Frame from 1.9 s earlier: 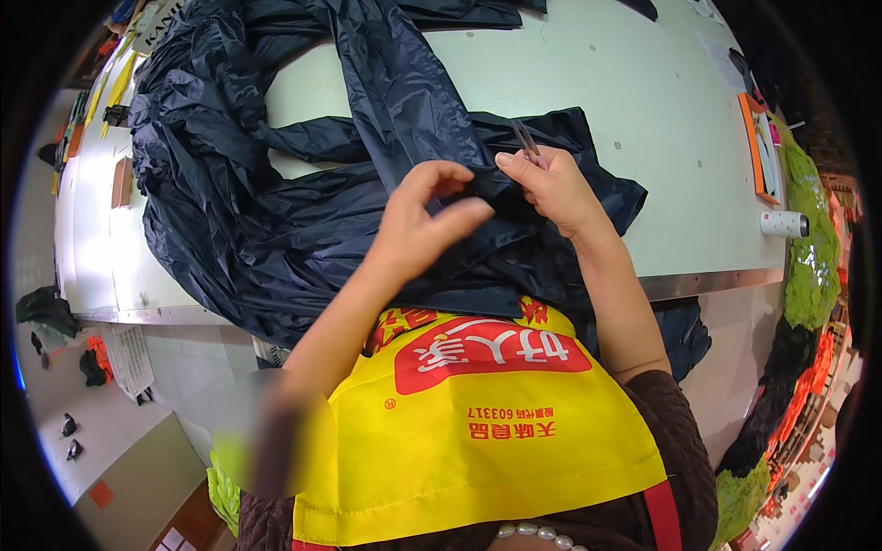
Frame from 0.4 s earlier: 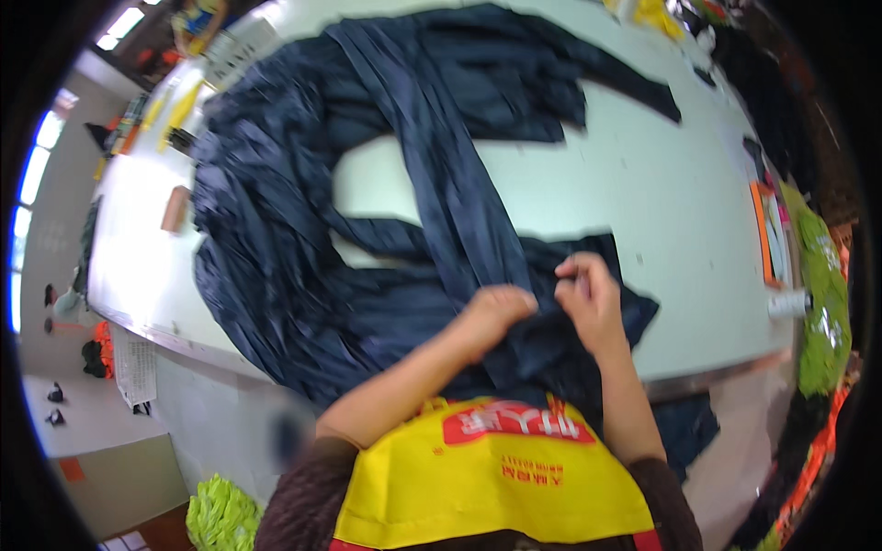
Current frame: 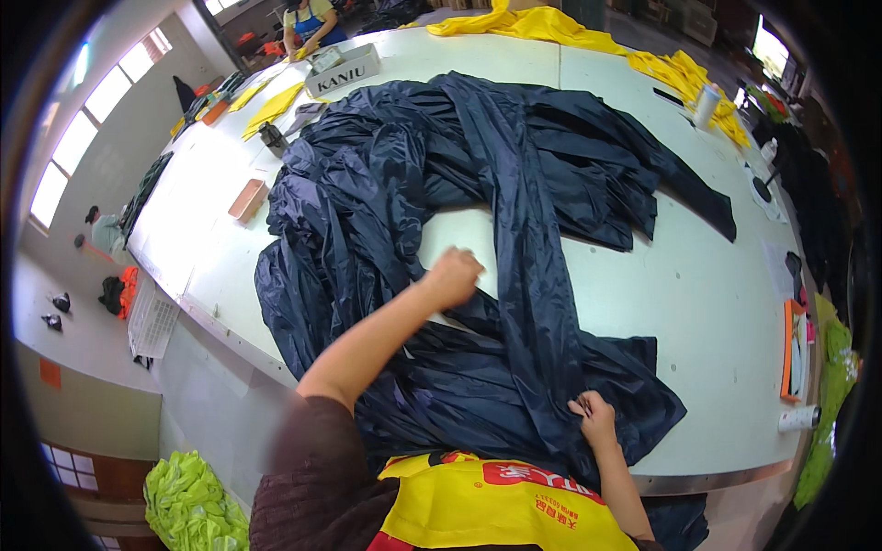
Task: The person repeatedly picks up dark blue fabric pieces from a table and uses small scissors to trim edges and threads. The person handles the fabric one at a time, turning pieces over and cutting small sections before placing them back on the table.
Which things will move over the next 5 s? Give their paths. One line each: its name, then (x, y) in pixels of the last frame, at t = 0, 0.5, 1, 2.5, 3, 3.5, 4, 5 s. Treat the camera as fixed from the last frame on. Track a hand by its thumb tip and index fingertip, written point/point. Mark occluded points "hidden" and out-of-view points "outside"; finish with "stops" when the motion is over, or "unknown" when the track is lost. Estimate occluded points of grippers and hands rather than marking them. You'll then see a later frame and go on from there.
small thread scissors: (583, 408) (597, 415) (599, 414) (577, 411) (576, 410) (602, 429) (617, 414) (676, 342)
dark blue trousers: (524, 227) (527, 194) (528, 197) (517, 182) (522, 193) (444, 284) (447, 279) (486, 302)
dark blue trousers: (379, 310) (365, 278) (336, 304) (442, 268) (442, 268) hidden hidden hidden
left hand: (475, 282)/(477, 275) (398, 245)/(374, 236) (278, 277)/(294, 276) (376, 144)/(377, 129) (468, 114)/(476, 114) (355, 347)/(346, 331) (325, 276)/(319, 257) (468, 287)/(465, 275)
right hand: (570, 405)/(582, 402) (591, 408)/(596, 409) (593, 407)/(600, 408) (581, 413)/(583, 407) (579, 411)/(582, 404) (605, 430)/(606, 424) (607, 419)/(621, 417) (659, 348)/(657, 357)

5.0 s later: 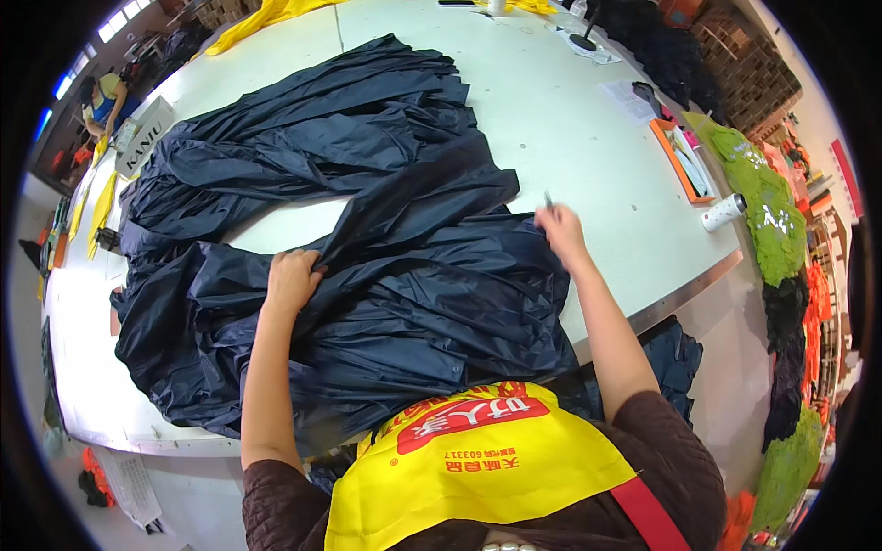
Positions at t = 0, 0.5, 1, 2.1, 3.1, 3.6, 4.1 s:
small thread scissors: (550, 205) (516, 158) (463, 346) (484, 350) (476, 335) (530, 323) (518, 350)
dark blue trousers: (345, 269) (343, 267) (366, 282) (365, 312) (365, 319) (366, 324) (348, 317)
left hand: (323, 265)/(315, 256) (359, 275)/(350, 262) (471, 284)/(486, 250) (415, 384)/(393, 343) (444, 333)/(457, 335) (437, 329)/(452, 332) (407, 256)/(395, 240)
right hand: (535, 218)/(539, 228) (497, 170)/(505, 166) (476, 331)/(470, 328) (479, 343)/(470, 340) (476, 337)/(465, 319) (495, 321)/(501, 319) (517, 355)/(519, 349)

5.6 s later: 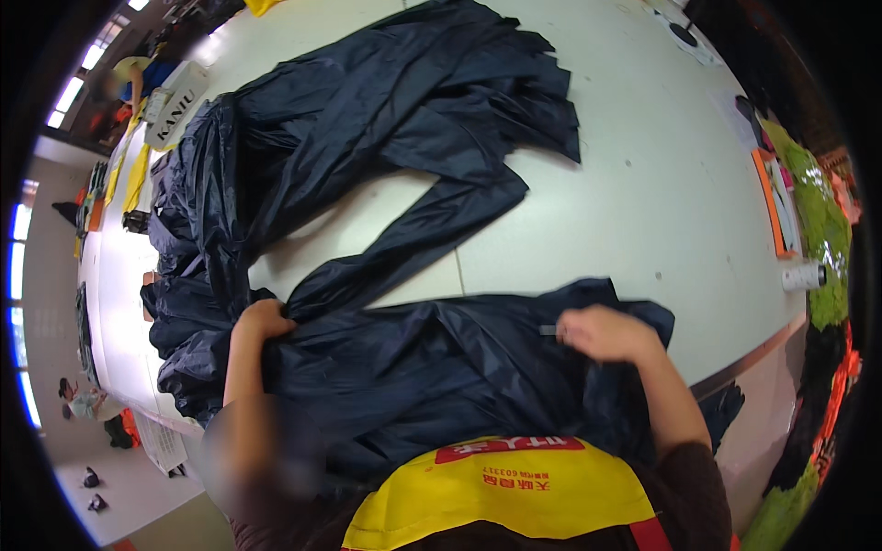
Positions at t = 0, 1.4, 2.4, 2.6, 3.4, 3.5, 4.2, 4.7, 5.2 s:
small thread scissors: (551, 331) (604, 339) (595, 458) (623, 451) (517, 480) (513, 462) (534, 449) (534, 447) (548, 440)
dark blue trousers: (324, 282) (406, 393) (352, 420) (366, 438) (359, 457) (357, 449) (364, 440) (368, 430) (378, 441)
left hand: (293, 324)/(279, 315) (492, 396)/(484, 393) (436, 443)/(443, 426) (466, 460)/(480, 442) (462, 456)/(490, 453) (465, 453)/(492, 450) (463, 445)/(501, 443) (483, 434)/(504, 427) (497, 443)/(517, 441)
right hand: (567, 332)/(563, 330) (589, 357)/(588, 351) (569, 470)/(570, 455) (559, 468)/(573, 435) (510, 472)/(502, 469) (513, 452)/(503, 458) (550, 457)/(543, 441) (546, 454)/(530, 439) (554, 450)/(542, 434)

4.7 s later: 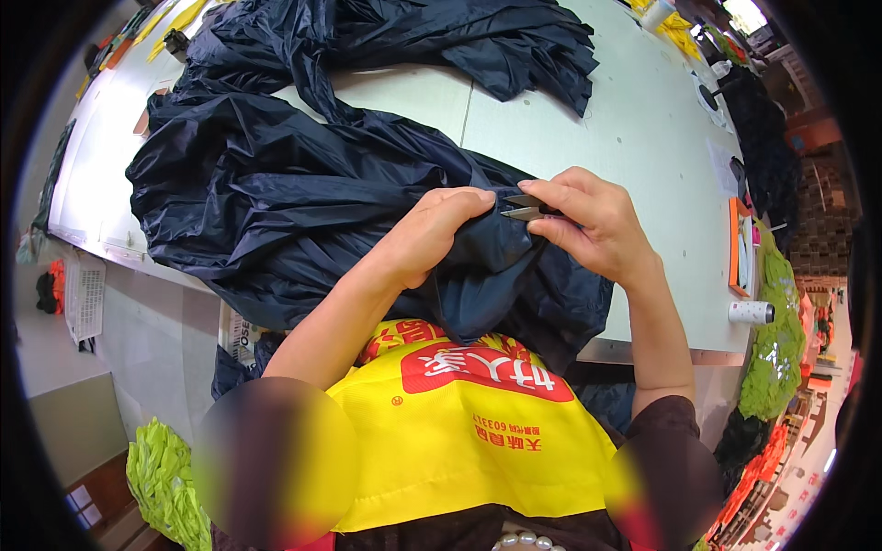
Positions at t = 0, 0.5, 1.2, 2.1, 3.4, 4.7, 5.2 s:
small thread scissors: (528, 208) (538, 216) (552, 300) (612, 272) (608, 195) (607, 255) (602, 251)
dark blue trousers: (379, 152) (388, 154) (348, 132) (317, 130) (465, 188) (428, 210) (425, 207)
left hand: (481, 192)/(494, 208) (492, 202)/(503, 226) (392, 79)/(388, 59) (198, 244)/(205, 216) (482, 155)/(479, 165) (500, 270)/(482, 287) (537, 286)/(533, 286)
right hand: (535, 228)/(529, 189) (540, 235)/(535, 204) (544, 314)/(546, 319) (611, 292)/(614, 288) (595, 202)/(587, 192) (581, 261)/(571, 267) (579, 250)/(588, 242)

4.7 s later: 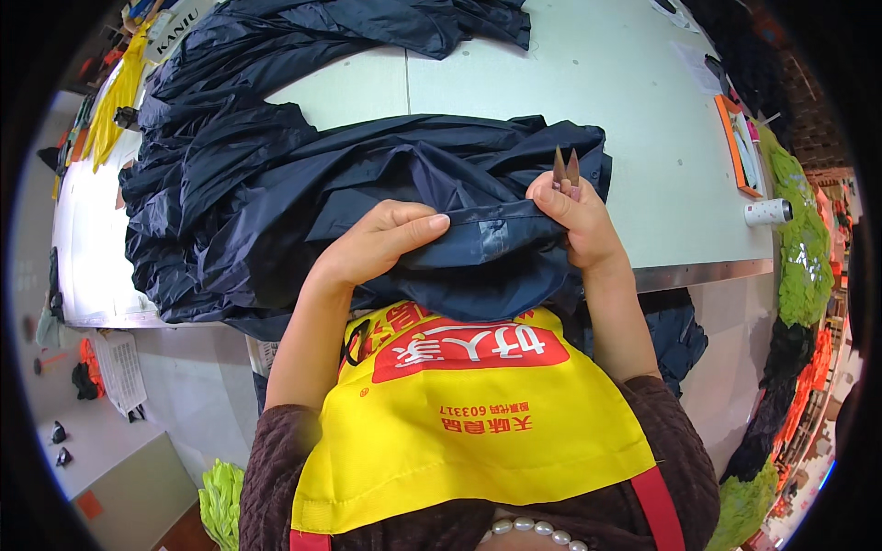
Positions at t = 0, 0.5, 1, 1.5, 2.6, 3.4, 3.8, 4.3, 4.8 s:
small thread scissors: (566, 174) (562, 172) (541, 222) (559, 242) (533, 234) hidden hidden hidden hidden
dark blue trousers: (358, 186) (357, 187) (358, 184) (358, 185) (358, 186) (289, 199) (286, 226) (304, 199) (269, 208)
left hand: (448, 223)/(440, 245) (494, 227)/(493, 230) (494, 217)/(500, 215) (488, 210)/(499, 205) (495, 215)/(513, 217) (279, 150)/(267, 130) (87, 261)/(98, 262) (171, 88)/(168, 86) outside
right hand: (537, 189)/(532, 198) (535, 178)/(543, 167) (509, 223)/(515, 204) (517, 251)/(527, 235) (541, 253)/(554, 221) (488, 144)/(490, 135) (465, 185)/(458, 167) (475, 189)/(471, 174) (478, 183)/(476, 175)

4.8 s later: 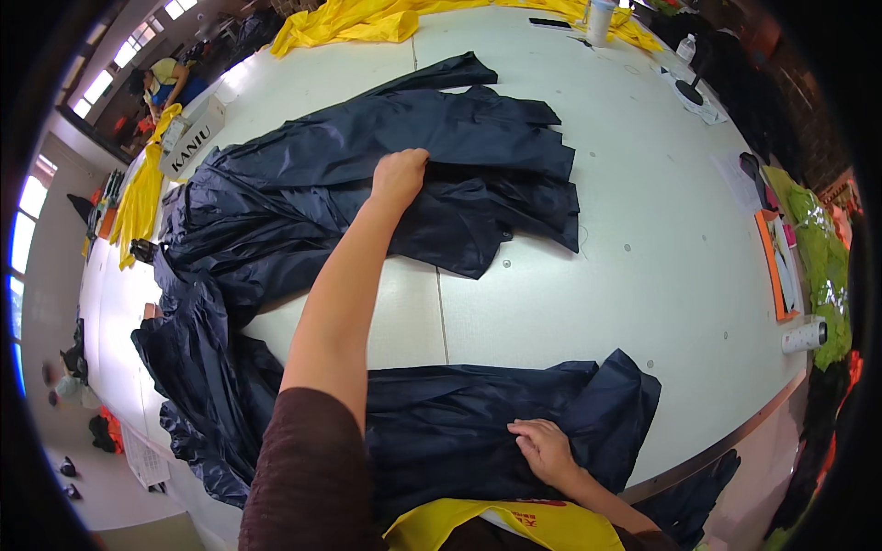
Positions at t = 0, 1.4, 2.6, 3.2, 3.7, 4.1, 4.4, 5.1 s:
small thread scissors: hidden (555, 476) (488, 507) (484, 532) (626, 408) (551, 462) (551, 480) outside
dark blue trousers: (386, 152) (280, 420) (354, 437) (363, 329) (357, 351) (353, 435) (363, 448) (357, 470)
left hand: (424, 167)/(426, 158) (345, 497)/(346, 488) (445, 500)/(461, 500) (520, 337)/(535, 318) (455, 380)/(447, 393) (476, 493)/(474, 439) (460, 495)/(469, 487) (479, 515)/(488, 512)
right hand: (520, 438)/(518, 428) (514, 485)/(504, 472) (477, 521)/(481, 502) (479, 545)/(478, 534) (605, 426)/(582, 390) (514, 474)/(506, 462) (514, 492)/(507, 483) outside

